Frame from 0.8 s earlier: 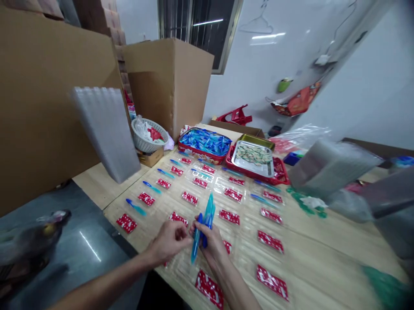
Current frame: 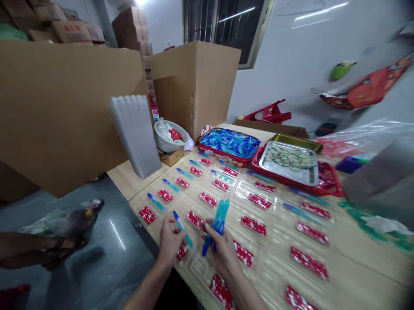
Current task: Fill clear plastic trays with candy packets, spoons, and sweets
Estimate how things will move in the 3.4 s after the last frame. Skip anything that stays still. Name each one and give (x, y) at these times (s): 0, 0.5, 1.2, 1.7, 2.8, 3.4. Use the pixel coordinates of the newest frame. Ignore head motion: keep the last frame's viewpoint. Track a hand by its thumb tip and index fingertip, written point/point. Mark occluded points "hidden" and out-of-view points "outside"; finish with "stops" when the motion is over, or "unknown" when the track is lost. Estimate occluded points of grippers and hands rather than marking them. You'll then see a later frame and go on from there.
bunch of blue spoons: (217, 226) (225, 226) (250, 230) (241, 228) (272, 233) (293, 240)
blue plastic spoon: hidden hidden hidden hidden (210, 195) (211, 186)
left hand: (187, 230)/(176, 223) (207, 247)/(206, 248) (188, 199)/(194, 203) (238, 220)/(233, 223) (221, 192)/(226, 195) (262, 198)/(261, 202)
right hand: (205, 223)/(207, 220) (214, 227)/(214, 223) (237, 227)/(235, 223) (230, 229)/(226, 224) (262, 227)/(251, 226) (274, 238)/(262, 236)

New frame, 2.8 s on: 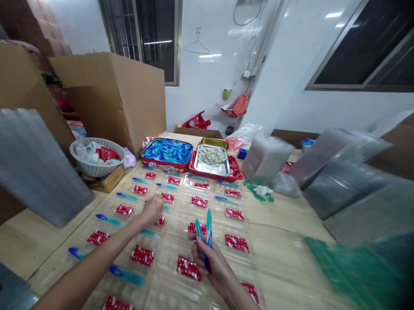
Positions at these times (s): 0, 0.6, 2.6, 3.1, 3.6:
bunch of blue spoons: (204, 239) (219, 236) hidden hidden hidden
blue plastic spoon: (163, 208) (161, 198) stops
blue plastic spoon: hidden (191, 206) (199, 191) stops
left hand: (163, 209)/(169, 209) (196, 203)/(196, 206) (185, 161)/(184, 160) (184, 150)/(182, 150) unknown
right hand: (195, 238)/(190, 238) (206, 243)/(200, 243) unknown

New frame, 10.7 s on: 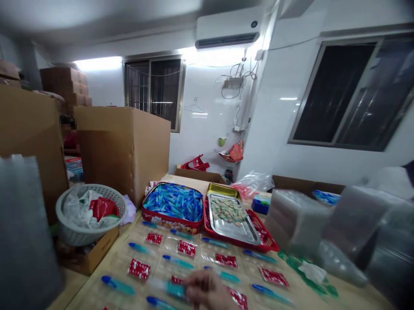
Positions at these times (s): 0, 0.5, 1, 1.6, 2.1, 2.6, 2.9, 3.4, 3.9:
blue plastic spoon: hidden hidden (195, 206) outside outside outside stops
right hand: (185, 288)/(182, 285) (191, 214)/(191, 217) (194, 218)/(189, 215) unknown

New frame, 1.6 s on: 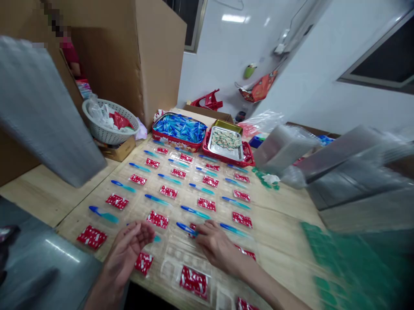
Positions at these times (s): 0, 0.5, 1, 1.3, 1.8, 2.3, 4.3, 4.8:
blue plastic spoon: (188, 229) (182, 245) (186, 246) (186, 246) (186, 246) (186, 246) (186, 246) hidden
metal tray of sweets: (226, 143) (226, 143) (226, 143) (226, 143) (226, 143) (226, 143) (237, 161) (207, 229)
left hand: (143, 223)/(147, 225) (140, 229)/(144, 229) (156, 217)/(163, 216) (171, 239)/(171, 229) (192, 258)/(194, 235) (235, 190)/(232, 175) (214, 142)/(216, 146) (179, 215)/(179, 216)
right hand: (199, 242)/(201, 250) (199, 262)/(199, 268) (217, 238)/(213, 248) (230, 252)/(226, 259) (251, 268)/(243, 269) (233, 183)/(219, 169) (265, 193)/(262, 188) (243, 284)/(240, 276)

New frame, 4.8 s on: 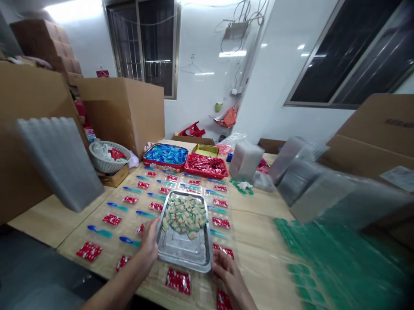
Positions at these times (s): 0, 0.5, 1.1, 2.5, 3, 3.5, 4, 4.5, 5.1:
metal tray of sweets: (185, 228) (175, 225) (175, 225) (176, 221) stops
right hand: (209, 263)/(210, 260) (199, 260)/(197, 258) (190, 235)/(187, 225) (193, 237)/(188, 231) (193, 241)/(187, 238) (200, 244)/(193, 244) (191, 242)/(185, 243) (191, 251)/(187, 247) (187, 255)/(181, 252)

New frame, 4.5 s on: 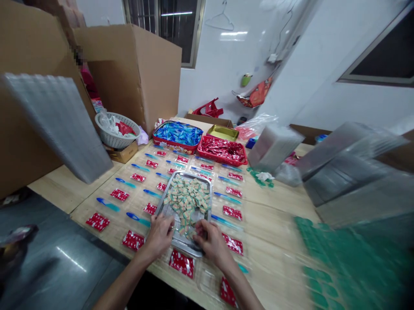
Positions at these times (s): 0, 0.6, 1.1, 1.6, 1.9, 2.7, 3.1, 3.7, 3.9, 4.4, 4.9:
right hand: (197, 236)/(194, 233) (193, 240)/(187, 236) (184, 235)/(177, 233) (180, 232)/(174, 229) (181, 233)/(172, 224) (180, 231)/(173, 220) (178, 231)/(173, 223) (179, 228)/(173, 226) (181, 234)/(173, 223) (180, 234)/(171, 226) (180, 233)/(170, 227)

